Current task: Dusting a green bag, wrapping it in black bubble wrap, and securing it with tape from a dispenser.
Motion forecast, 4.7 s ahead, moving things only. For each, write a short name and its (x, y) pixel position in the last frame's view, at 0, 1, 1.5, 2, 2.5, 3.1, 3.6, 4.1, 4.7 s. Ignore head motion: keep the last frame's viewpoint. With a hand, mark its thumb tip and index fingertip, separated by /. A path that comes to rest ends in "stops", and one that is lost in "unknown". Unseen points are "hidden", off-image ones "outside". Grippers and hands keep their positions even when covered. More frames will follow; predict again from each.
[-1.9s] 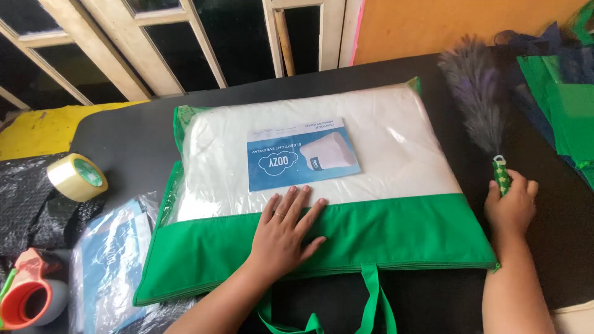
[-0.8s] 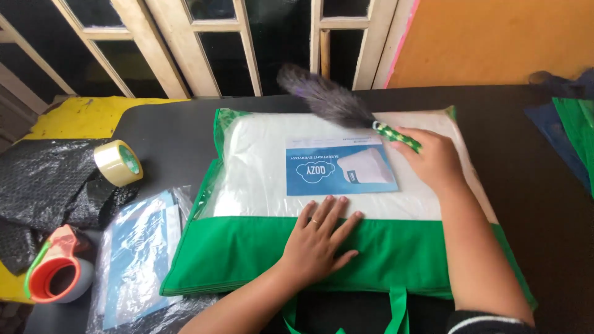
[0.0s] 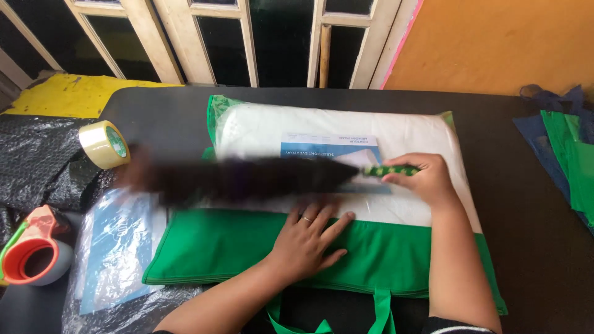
feather duster with green handle: (265, 178) (407, 121) (417, 114) (376, 142) (406, 195) (403, 188) (394, 214) (491, 167) (492, 166)
green bag with pillow inside: (329, 195) (329, 195) (329, 195) (329, 195) (329, 195) (329, 195) (329, 195) (329, 195) (342, 195)
left hand: (346, 251)/(351, 214) (345, 251)/(351, 214) (346, 251)/(352, 214) (345, 252)/(351, 214) (344, 252)/(350, 215) (343, 249)/(351, 211) (336, 249)/(344, 211) (307, 251)/(311, 197) (219, 237)/(202, 212)
right hand: (383, 181)/(386, 165) (482, 165)/(487, 166) (484, 158)/(495, 171) (473, 161)/(482, 178) (520, 202)/(531, 222) (515, 200)/(522, 219) (513, 207)/(519, 218) (535, 221)/(543, 237) (465, 198)/(450, 196)

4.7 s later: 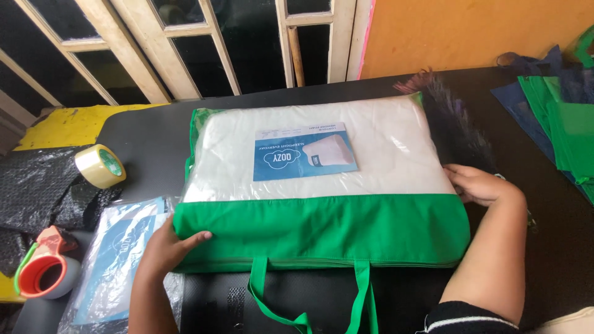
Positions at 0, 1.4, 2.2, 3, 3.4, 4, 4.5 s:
feather duster with green handle: (464, 135) (464, 135) (264, 181) (281, 154) (263, 149) (327, 170) (371, 120)
left hand: (209, 233)/(194, 213) (186, 192)/(167, 178) (199, 201)/(205, 188) (213, 191)/(196, 169) (212, 192)/(197, 169) (208, 193)/(194, 170) (197, 187)/(193, 170)
right hand: (444, 170)/(432, 171) (493, 190)/(525, 176) (401, 191)/(388, 169) (380, 165)/(378, 152) (379, 166)/(375, 150) (433, 171)/(425, 160) (474, 155)/(470, 151)

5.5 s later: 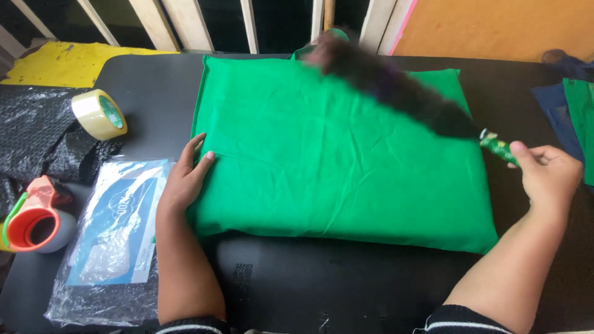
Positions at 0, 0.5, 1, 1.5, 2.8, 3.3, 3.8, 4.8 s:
feather duster with green handle: (408, 97) (412, 136) (399, 172) (449, 91) (536, 118) (536, 118) hidden hidden
green bag with pillow inside: (336, 150) (336, 150) (336, 150) (336, 150) (336, 150) (343, 155) (556, 134) (566, 145)
left hand: (211, 154)/(205, 135) (212, 155)/(205, 135) (212, 155)/(205, 135) (212, 155)/(204, 135) (209, 156)/(184, 142) (222, 164)/(213, 163) (358, 151)/(354, 147) (280, 164)/(277, 152)
right hand: (514, 142)/(518, 154) (536, 165)/(538, 185) (526, 169)/(532, 186) (550, 157)/(546, 172) (532, 185)/(531, 192) (498, 183)/(486, 184) outside (402, 150)/(410, 130)

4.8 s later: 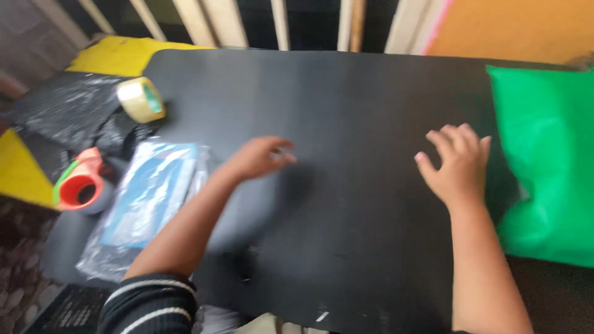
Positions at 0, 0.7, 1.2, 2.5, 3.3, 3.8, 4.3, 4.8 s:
black bubble wrap sheet: (74, 116) (46, 111) (1, 59) (321, 136) (309, 140) (303, 138) (314, 138) (325, 140)
left hand: (293, 160)/(292, 149) (112, 141)/(82, 130) (29, 36)/outside (284, 179)/(332, 152) (240, 120)/(258, 127) (230, 124)/(242, 130) (227, 126)/(231, 132) (222, 125)/(218, 135)
right hand: (421, 156)/(430, 136) (389, 170)/(392, 156) (389, 170)/(392, 156) (357, 215)/(361, 170) (361, 191)/(375, 171) (378, 188)/(380, 164) (415, 186)/(410, 157) (459, 186)/(453, 164)

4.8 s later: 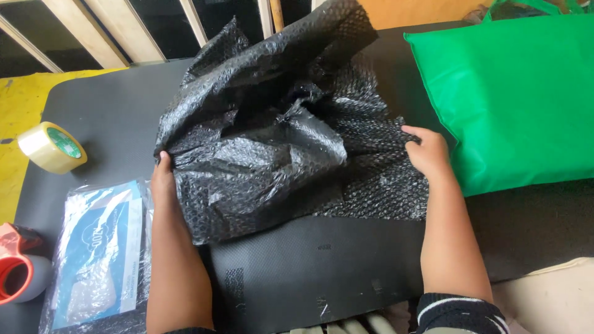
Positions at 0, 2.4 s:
black bubble wrap sheet: (283, 139) (222, 127)
left hand: (165, 151)/(163, 161) (31, 182)/outside
right hand: (412, 147)/(401, 129) (384, 191)/(388, 159)

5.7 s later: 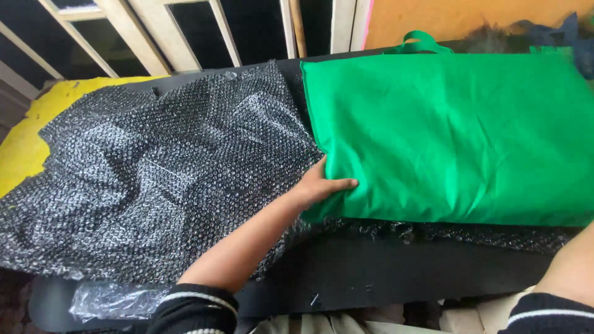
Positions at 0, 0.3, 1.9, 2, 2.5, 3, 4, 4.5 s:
green bag with pillow inside: (450, 139) (401, 110) (376, 141) (377, 140) (347, 144) (366, 138) (369, 140) (361, 143)
black bubble wrap sheet: (200, 172) (200, 172) (200, 172) (200, 172) (200, 172) (280, 258) (196, 280) (250, 195)
left hand: (360, 184)/(346, 160) (269, 176)/(263, 158) (270, 182)/(241, 155) (271, 179)/(237, 149) (233, 180)/(208, 151) (149, 250)/(94, 252) (236, 183)/(235, 172) (333, 230)/(332, 204)

